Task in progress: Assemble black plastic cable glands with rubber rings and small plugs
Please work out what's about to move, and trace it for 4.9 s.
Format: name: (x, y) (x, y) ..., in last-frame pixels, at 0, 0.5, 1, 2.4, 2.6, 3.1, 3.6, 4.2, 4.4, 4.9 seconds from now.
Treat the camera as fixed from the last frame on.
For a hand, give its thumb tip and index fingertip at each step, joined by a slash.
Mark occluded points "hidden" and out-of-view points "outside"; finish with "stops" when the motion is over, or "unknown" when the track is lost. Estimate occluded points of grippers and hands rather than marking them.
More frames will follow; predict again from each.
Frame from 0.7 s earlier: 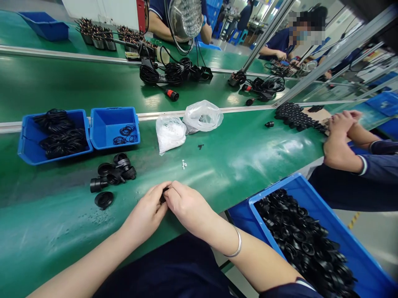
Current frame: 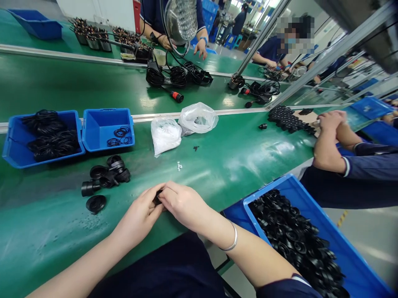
black plastic cable gland: (158, 198) (160, 196) (161, 196) (163, 196) (167, 199) (163, 203) (234, 139) (245, 128) stops
black plastic cable gland: hidden hidden hidden hidden hidden hidden hidden (150, 186) (150, 187) (156, 193)
tiny black rubber piece: hidden (198, 147) (175, 175) hidden hidden hidden hidden hidden hidden hidden
left hand: (163, 202)/(167, 186) (167, 199)/(168, 186) (167, 200)/(169, 185) (163, 196)/(170, 188) (163, 199)/(172, 189) (166, 206)/(170, 184) (122, 178)/(119, 172) (151, 193)/(149, 192) (152, 194)/(148, 193) (164, 196)/(164, 188)
right hand: (163, 197)/(163, 201) (202, 149)/(200, 147) (181, 172)/(180, 175) (176, 201)/(168, 187) (170, 208)/(161, 191) (167, 212)/(162, 197) (214, 156)/(219, 149) (182, 163)/(183, 165) stops

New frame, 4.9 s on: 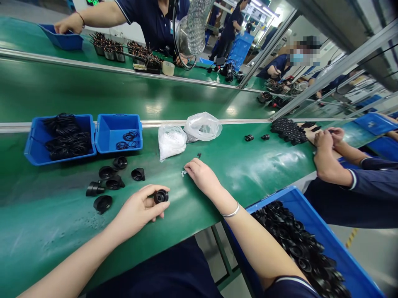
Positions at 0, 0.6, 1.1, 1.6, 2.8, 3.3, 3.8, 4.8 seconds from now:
small white plug: (185, 171) (168, 194) hidden hidden (163, 197) (162, 198) hidden hidden
tiny black rubber piece: hidden hidden hidden hidden (199, 155) (192, 167) (165, 197) hidden
left hand: (169, 200)/(169, 192) (161, 193)/(167, 182) (164, 207)/(168, 190) (160, 206)/(167, 187) (169, 204)/(170, 192) (168, 205)/(171, 193) (167, 206)/(171, 193) (163, 205)/(168, 191)
right hand: (187, 169)/(185, 170) (175, 194)/(173, 197) (168, 203)/(163, 201) (166, 201)/(163, 203) (201, 158)/(199, 160) (194, 166)/(195, 169) (173, 196)/(170, 197) (168, 212)/(158, 195)

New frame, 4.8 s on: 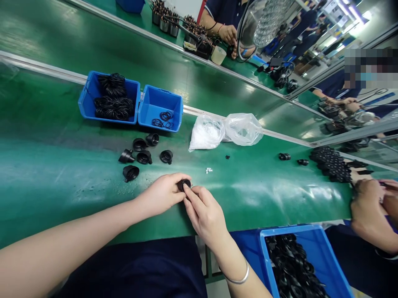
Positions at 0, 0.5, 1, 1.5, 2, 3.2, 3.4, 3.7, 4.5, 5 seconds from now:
black plastic cable gland: (183, 185) (184, 195) (230, 168) (294, 166) stops
black plastic cable gland: (166, 156) (166, 156) (166, 156) (170, 159) (183, 175) (186, 186) stops
small white plug: hidden hidden hidden hidden (214, 169) (187, 186) stops
left hand: (185, 194)/(193, 182) (189, 191)/(197, 186) (188, 190)/(193, 167) (171, 167)/(176, 155) (191, 183)/(187, 168) (185, 193)/(193, 179) (183, 193)/(193, 180) (185, 193)/(195, 181) (192, 192)/(191, 179) (191, 193)/(192, 179)
right hand: (188, 203)/(184, 184) (188, 205)/(190, 184) (236, 173)/(241, 166) (250, 168)/(249, 164) (217, 171)/(217, 173) (192, 193)/(187, 189) (191, 194)/(186, 191) (190, 194)/(184, 187) (233, 159)/(229, 160) (231, 160)/(230, 162)

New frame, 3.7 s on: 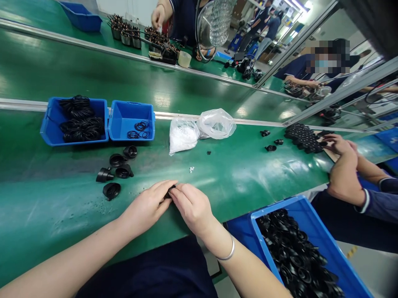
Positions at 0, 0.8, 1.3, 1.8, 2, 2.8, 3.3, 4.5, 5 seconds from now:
black plastic cable gland: (170, 191) (171, 188) (170, 189) (167, 189) (167, 189) (164, 189) (162, 190) (160, 189) (162, 193)
right hand: (174, 197)/(167, 192) (212, 154)/(210, 155) (211, 155)/(211, 158) (174, 190)/(170, 190) (175, 193)/(169, 190) (176, 204)/(168, 188) (177, 205)/(169, 189) (177, 205)/(169, 188) (181, 204)/(173, 188)

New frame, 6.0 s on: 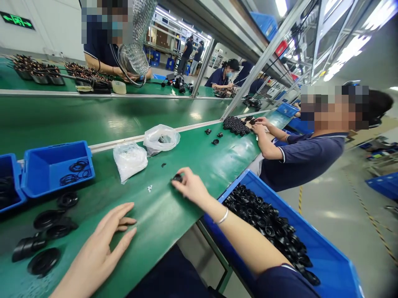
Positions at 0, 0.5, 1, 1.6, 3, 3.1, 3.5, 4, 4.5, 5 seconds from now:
black plastic cable gland: (178, 178) (209, 137) stops
black plastic cable gland: (68, 200) (68, 200) (92, 205) (119, 211) (129, 223) (130, 224) (131, 223) (129, 222) (131, 219) (131, 219)
small white plug: hidden hidden hidden (148, 191) hidden hidden hidden hidden (128, 220) (128, 218)
left hand: (132, 231)/(134, 208) (86, 207)/(63, 184) (83, 206)/(82, 192) (125, 216)/(126, 200) (132, 228)/(137, 210) (131, 229)/(137, 210) (131, 229)/(136, 209) (128, 228)/(132, 205) (133, 221)/(135, 206) (133, 220)/(135, 207)
right hand: (175, 184)/(179, 175) (193, 169)/(194, 163) (153, 187)/(150, 190) (151, 192)/(149, 194) (134, 223)/(129, 225) (134, 223)/(129, 225) (134, 221)/(130, 223) (130, 219)/(129, 225) (162, 174)/(161, 176) (163, 169)/(162, 172)

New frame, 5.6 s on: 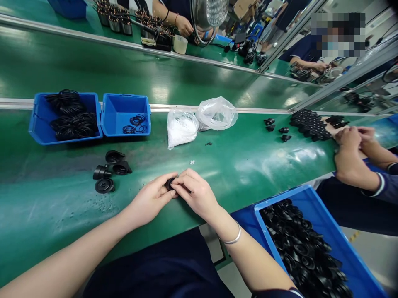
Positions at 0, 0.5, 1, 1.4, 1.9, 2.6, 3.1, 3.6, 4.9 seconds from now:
black plastic cable gland: (170, 184) (170, 183) (170, 185) (168, 178) (161, 174) (150, 167) (162, 178) stops
small white plug: hidden hidden hidden hidden hidden (150, 167) (162, 178) hidden hidden
tiny black rubber piece: hidden hidden hidden hidden (165, 181) (165, 181) (175, 180) hidden hidden
left hand: (176, 192)/(179, 176) (174, 191)/(178, 175) (176, 192)/(179, 176) (167, 185)/(175, 168) (161, 179)/(173, 165) (151, 166)/(157, 156) (164, 180)/(169, 167) (167, 185)/(171, 169) (168, 182)/(171, 168)
right hand: (177, 186)/(172, 185) (179, 199)/(170, 184) (183, 196)/(173, 182) (180, 189)/(175, 182) (174, 188)/(170, 180) (169, 180)/(169, 182) (179, 183)/(177, 183) (169, 182)/(165, 181) (177, 194)/(174, 176)

